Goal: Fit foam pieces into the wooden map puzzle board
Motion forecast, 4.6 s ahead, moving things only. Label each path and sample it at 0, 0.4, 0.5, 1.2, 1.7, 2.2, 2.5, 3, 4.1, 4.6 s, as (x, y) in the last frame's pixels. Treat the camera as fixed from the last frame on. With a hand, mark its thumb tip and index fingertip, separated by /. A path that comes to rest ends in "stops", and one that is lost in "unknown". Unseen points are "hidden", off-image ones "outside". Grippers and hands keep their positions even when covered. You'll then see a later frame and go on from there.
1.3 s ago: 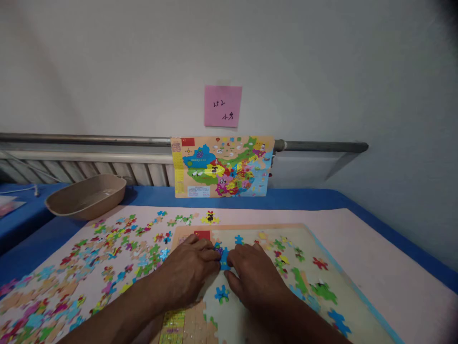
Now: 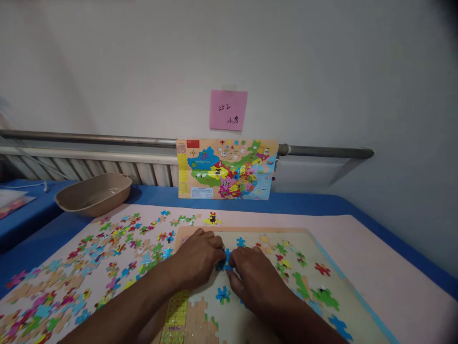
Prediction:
left hand: (219, 262)/(218, 266) (217, 259)/(220, 264) (216, 259)/(220, 265) (222, 251)/(223, 257) (201, 256)/(208, 255) (201, 255)/(208, 258) (201, 253)/(208, 256) (194, 261)/(204, 262) (199, 266)/(207, 267) (200, 265)/(202, 270)
right hand: (233, 272)/(232, 271) (235, 269)/(235, 271) (236, 270)/(236, 270) (236, 265)/(234, 267) (231, 263)/(230, 266) (232, 267)/(228, 273) (233, 267)/(227, 273) (234, 271)/(225, 272) (240, 270)/(222, 270) (238, 272)/(221, 271)

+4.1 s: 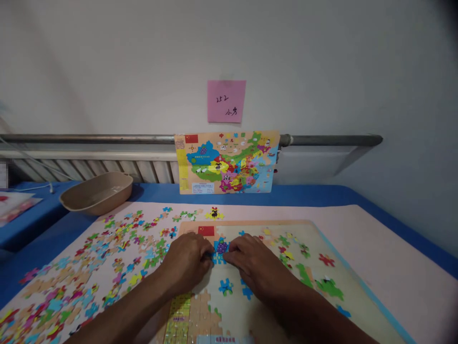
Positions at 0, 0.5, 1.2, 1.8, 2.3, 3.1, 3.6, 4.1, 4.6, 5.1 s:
blue puzzle piece with green marking: (226, 287) (226, 287) (226, 287) (226, 287) (226, 287) (226, 287) (226, 286) (203, 257) stops
left hand: (202, 260)/(209, 261) (202, 259)/(204, 264) (206, 257)/(206, 261) (208, 257)/(207, 260) (211, 257)/(211, 261) (205, 265)/(209, 273) (212, 290)/(216, 291) (190, 256)/(193, 261) (197, 259)/(200, 263) (203, 263)/(205, 270)
right hand: (242, 263)/(224, 263) (241, 265)/(223, 264) (237, 266)/(220, 265) (234, 266)/(216, 261) (233, 266)/(216, 261) (231, 265)/(216, 262) (228, 265)/(215, 262) (235, 265)/(217, 263) stops

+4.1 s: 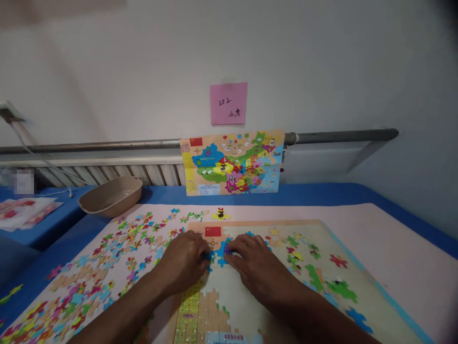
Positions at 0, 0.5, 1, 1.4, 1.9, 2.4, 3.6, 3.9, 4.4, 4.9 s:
blue puzzle piece with green marking: (211, 257) (212, 257) (212, 260) (212, 262) (212, 265) (208, 261) (209, 266) (208, 267) (209, 264) (210, 263)
left hand: (198, 256)/(201, 261) (205, 259)/(208, 263) (210, 263)/(213, 270) (207, 266)/(210, 272) (205, 264)/(211, 269) (198, 247)/(208, 256) (204, 265)/(209, 267) (206, 266)/(206, 270) (205, 257)/(203, 266) (203, 258)/(203, 266)
right hand: (243, 265)/(225, 263) (241, 266)/(224, 262) (240, 265)/(224, 262) (241, 264)/(224, 262) (239, 263)/(224, 262) (232, 264)/(219, 262) (230, 264)/(218, 262) (230, 265)/(219, 263) (234, 257)/(221, 256) (239, 258)/(242, 269)

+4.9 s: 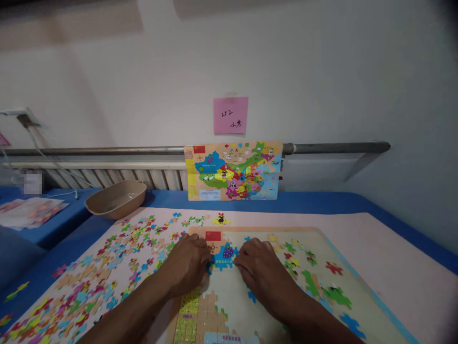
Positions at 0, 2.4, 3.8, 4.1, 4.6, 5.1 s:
plain blue puzzle piece: hidden (246, 286) (243, 263) (239, 261) (235, 263) (235, 261)
right hand: (238, 263)/(241, 273) (254, 300)/(251, 287) (247, 256)/(245, 258) (243, 253)/(241, 256) (240, 252)/(239, 256) (243, 259)/(239, 257)

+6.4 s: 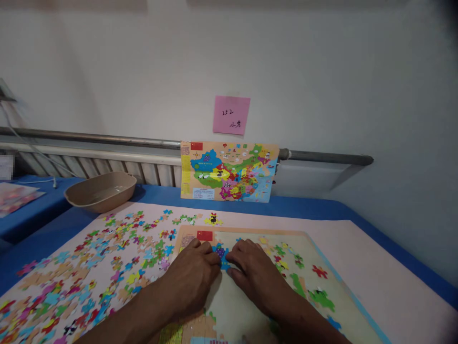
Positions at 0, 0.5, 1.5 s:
left hand: (212, 281)/(211, 283) (219, 276)/(215, 282) (216, 271)/(215, 278)
right hand: (231, 270)/(226, 267) (231, 270)/(229, 266) (250, 235)/(248, 243)

